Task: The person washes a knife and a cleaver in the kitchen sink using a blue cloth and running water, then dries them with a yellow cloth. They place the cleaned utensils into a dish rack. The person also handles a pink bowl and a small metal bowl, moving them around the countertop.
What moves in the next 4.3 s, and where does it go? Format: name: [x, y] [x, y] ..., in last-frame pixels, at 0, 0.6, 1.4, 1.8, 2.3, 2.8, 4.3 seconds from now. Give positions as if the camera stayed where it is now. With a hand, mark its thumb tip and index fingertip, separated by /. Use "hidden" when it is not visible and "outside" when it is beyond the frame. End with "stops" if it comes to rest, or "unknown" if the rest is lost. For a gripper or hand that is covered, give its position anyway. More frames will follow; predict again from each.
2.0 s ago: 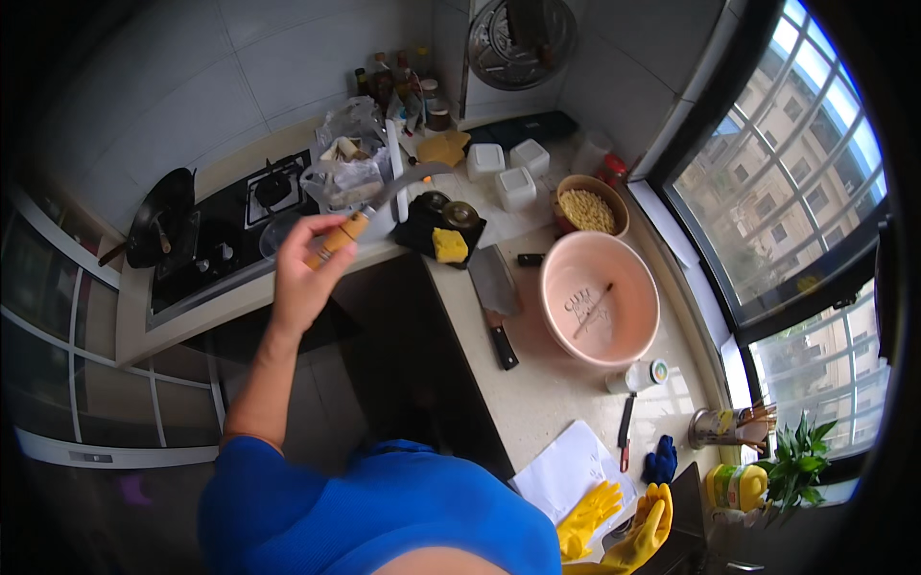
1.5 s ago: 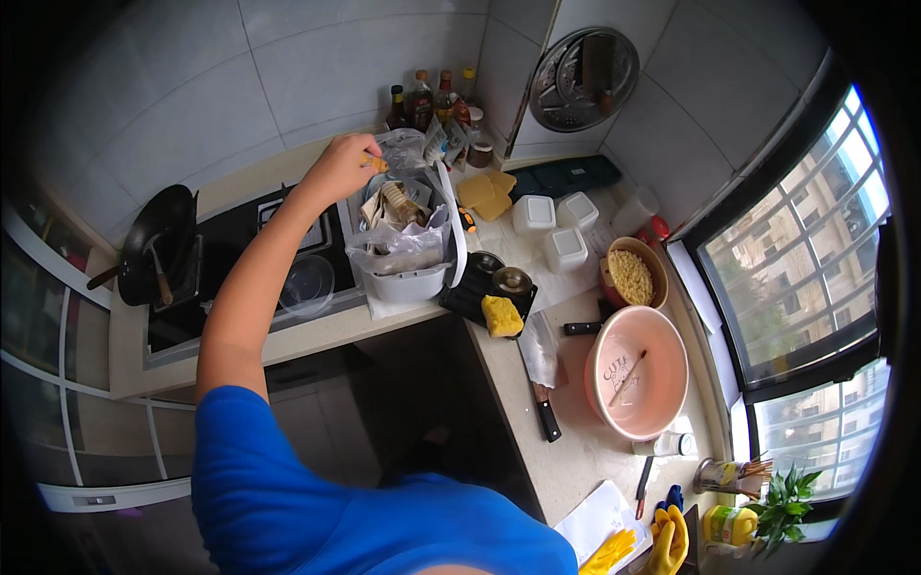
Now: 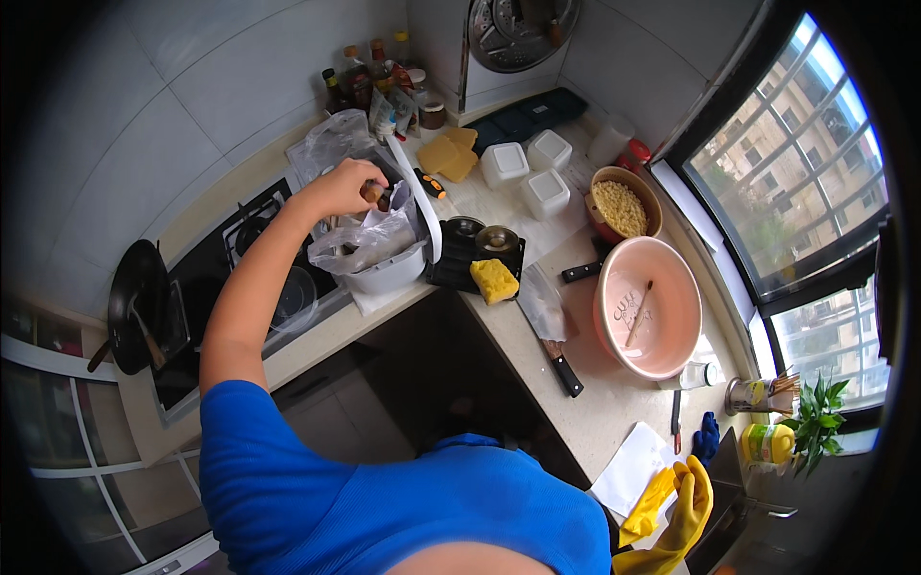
thin black crevice brush: [675, 411] [675, 411] [675, 411] [671, 377] [677, 380] [645, 396] [645, 396]
glass jar with white lid: [694, 375] [694, 375] [694, 375] [694, 375] [689, 377] [656, 405] [639, 395]
blue cloth: [705, 437] [705, 437] [705, 437] [705, 437] [705, 437] [705, 437] [724, 405]
left hand: [371, 203]/[381, 186] [362, 223]/[377, 217] [571, 334]/[593, 338] [689, 392]/[702, 382] [689, 381]/[701, 364] [652, 412]/[666, 392] [594, 352]/[591, 336]
right hand: [691, 475]/[692, 461] [676, 493]/[680, 478] [684, 452]/[685, 448] [667, 394]/[664, 393] [667, 395]/[670, 390] [670, 410]/[674, 401] [722, 407]/[729, 394]

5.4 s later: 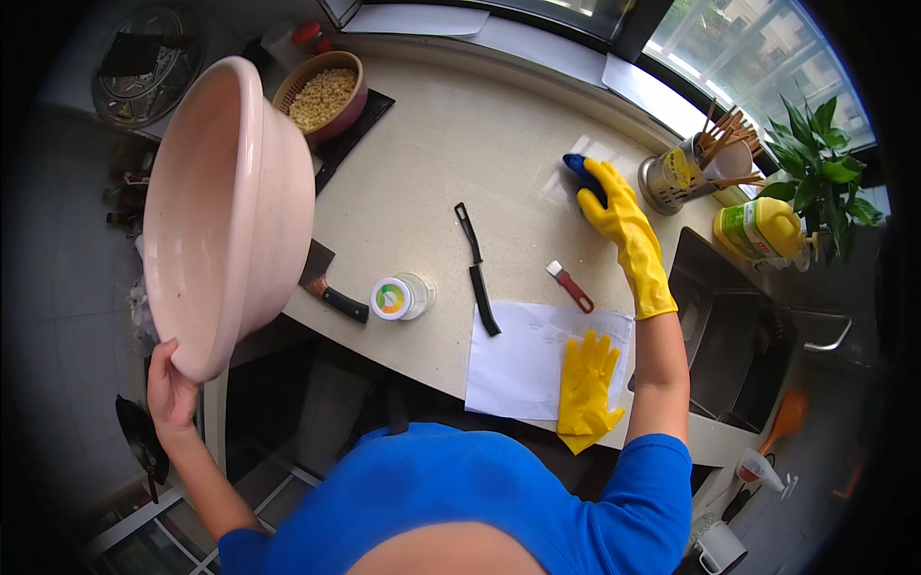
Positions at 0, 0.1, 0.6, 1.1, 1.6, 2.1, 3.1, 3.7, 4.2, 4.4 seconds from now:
blue cloth: [583, 175] [566, 175] [409, 119] [388, 147] [396, 178] [607, 235] [615, 249] stops
pink plastic basin: [226, 218] [203, 252] [161, 226] [173, 216] [174, 222] [275, 225] [449, 177] [442, 176] [433, 149] [451, 135]
black cleaver with striped blade: [350, 138] [350, 138] [350, 138] [350, 138] [350, 138] [347, 141] [341, 146] [349, 151] [283, 191] [245, 214]
left hand: [168, 340]/[184, 319] [160, 368]/[172, 347] [125, 341]/[136, 330] [130, 320]/[146, 310] [130, 330]/[145, 315] [208, 307]/[219, 290] [325, 197]/[313, 188] [335, 204]/[324, 194] [273, 255]/[264, 244] [244, 274]/[236, 266]
right hand: [589, 195]/[594, 163] [577, 207]/[575, 168] [419, 149]/[408, 128] [406, 168]/[392, 139] [427, 184]/[398, 180] [616, 259]/[611, 227] [528, 209]/[527, 210] [537, 212]/[540, 218] [518, 195]/[519, 199] [530, 189]/[530, 192]

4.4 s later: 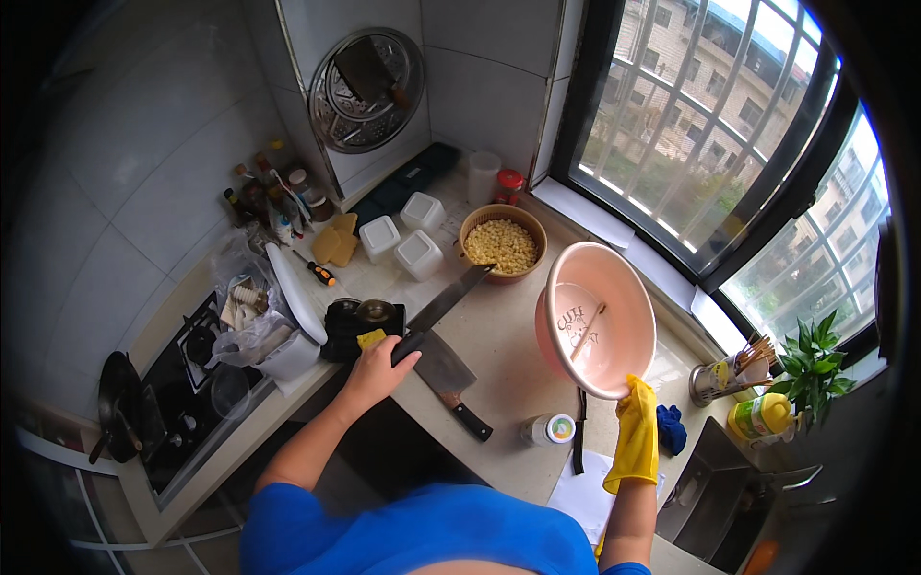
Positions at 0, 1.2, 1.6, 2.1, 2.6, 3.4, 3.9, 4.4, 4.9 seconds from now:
blue cloth: [669, 428] [669, 428] [669, 428] [699, 454] [743, 532] [748, 494] [741, 500] [718, 495] [722, 476]
pink plastic basin: [596, 321] [558, 330] stops
black cleaver with striped blade: [443, 306] [614, 398] [635, 447] [608, 507] [677, 528] [721, 505] [712, 494] [718, 483] [713, 496]
curved steel faucet: [800, 477] [800, 477] [800, 477] [800, 477] [800, 477] [780, 458] [804, 478] stops
left hand: [414, 353]/[402, 341] [552, 414]/[561, 394] [585, 495]/[594, 481] [563, 551]/[569, 539] [654, 556]/[659, 546] [709, 524]/[706, 523] [704, 513]/[703, 507] stops
right hand: [629, 375]/[628, 377] [700, 506]/[702, 496] [663, 449]/[682, 429] [701, 454]/[707, 445] [760, 536]/[755, 519] [764, 485]/[757, 488] [735, 502]/[737, 493] [708, 497]/[713, 485] [714, 476]/[715, 466]

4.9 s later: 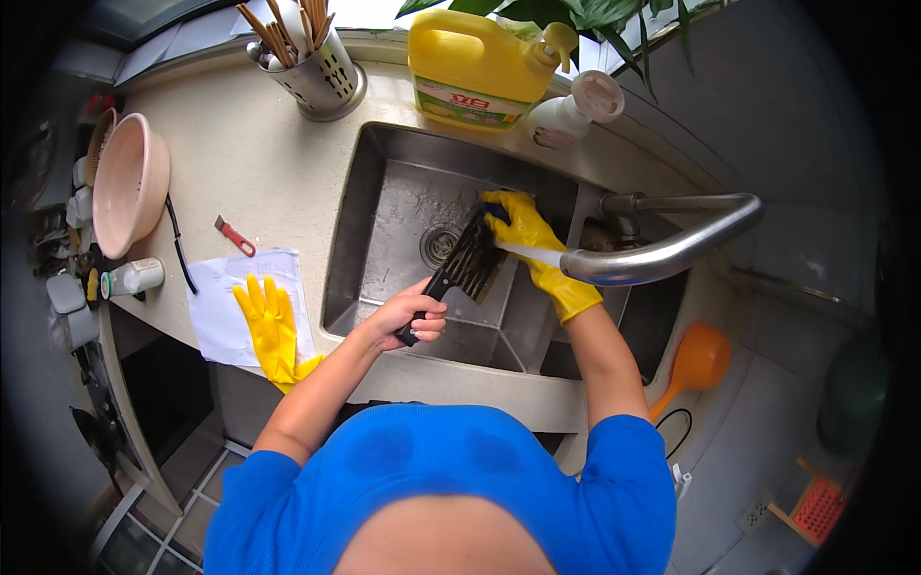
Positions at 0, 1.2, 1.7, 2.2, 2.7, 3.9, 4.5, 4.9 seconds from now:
blue cloth: [498, 216] [479, 240] [470, 232] [520, 267] [512, 237] [493, 289] [491, 300] [491, 300]
black cleaver with striped blade: [469, 262] [493, 236] [490, 231] [535, 223] [503, 252] [440, 264] [474, 253] [479, 262]
left hand: [442, 308]/[451, 280] [488, 284]/[481, 275] [481, 285]/[476, 274] [518, 223]/[531, 230] [514, 213]/[530, 226] [446, 267]/[455, 280] [440, 311]/[440, 298] [213, 293]/[216, 288]
right hand: [489, 217]/[486, 197] [474, 265]/[470, 242] [461, 252]/[459, 233] [532, 243]/[539, 227] [503, 236]/[509, 223] [507, 304]/[521, 280] [485, 309]/[487, 300] [500, 323]/[501, 310]

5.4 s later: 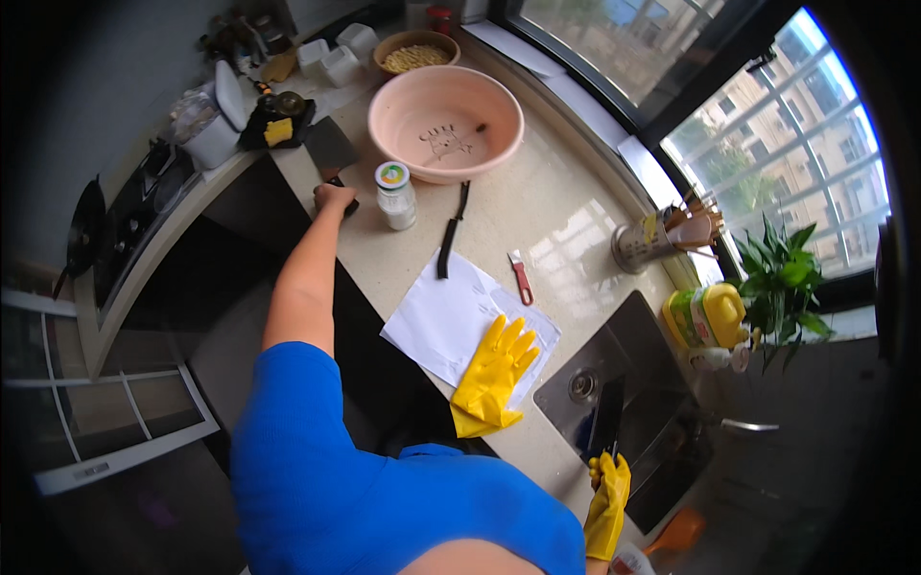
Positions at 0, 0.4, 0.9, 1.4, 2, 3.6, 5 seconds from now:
blue cloth: [587, 434] [587, 434] [587, 434] [587, 434] [587, 434] [601, 429] [634, 383]
black cleaver with striped blade: [607, 420] [603, 413] [602, 376] [589, 376] [575, 358] [482, 306] [482, 306]
steel cleaver with copper bolster: [331, 155] [332, 163] [386, 359] [530, 385] [494, 345] [641, 408] [665, 431]
left hand: [350, 191]/[327, 192] [334, 184]/[326, 186] [296, 408]/[321, 411] [403, 423]/[424, 415] [417, 387]/[413, 375] [552, 413]/[554, 407] [603, 444]/[606, 418]
right hand: [606, 453]/[605, 452] [593, 442]/[599, 436] [592, 408]/[602, 398] [581, 435]/[592, 414] [568, 419]/[585, 397] [614, 436]/[626, 427] [640, 387]/[645, 375]

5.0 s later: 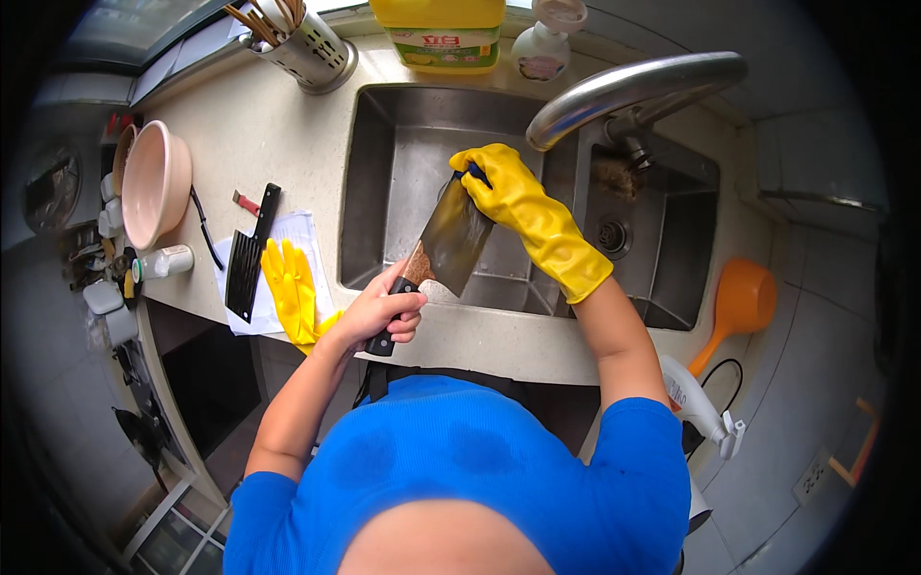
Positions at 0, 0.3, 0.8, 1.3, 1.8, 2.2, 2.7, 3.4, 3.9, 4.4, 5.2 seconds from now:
blue cloth: [473, 174] [514, 190] [439, 197] [434, 229] [439, 200] [506, 200] [506, 233] [484, 184] [476, 194] [510, 245] [510, 245]
steel cleaver with copper bolster: [448, 244] [409, 226] [445, 232] [431, 206] [449, 246] [451, 217] [454, 226] [451, 249] [442, 256] [429, 245] [498, 194]
left hand: [423, 301]/[430, 256] [396, 281]/[398, 254] [422, 289]/[429, 251] [421, 276]/[418, 251] [433, 316]/[438, 270] [429, 290]/[424, 255] [449, 306]/[456, 273] [451, 326]/[458, 283] [442, 328]/[447, 291] [402, 327]/[415, 297] [502, 245]/[501, 219]
right hand: [468, 178]/[462, 159] [511, 160]/[510, 149] [433, 222]/[427, 181] [431, 241]/[430, 211] [437, 204]/[441, 176] [518, 180]/[500, 175] [504, 197]/[495, 187] [480, 190]/[479, 174] [471, 192]/[476, 178] [564, 204]/[558, 202] [666, 161]/[656, 155]

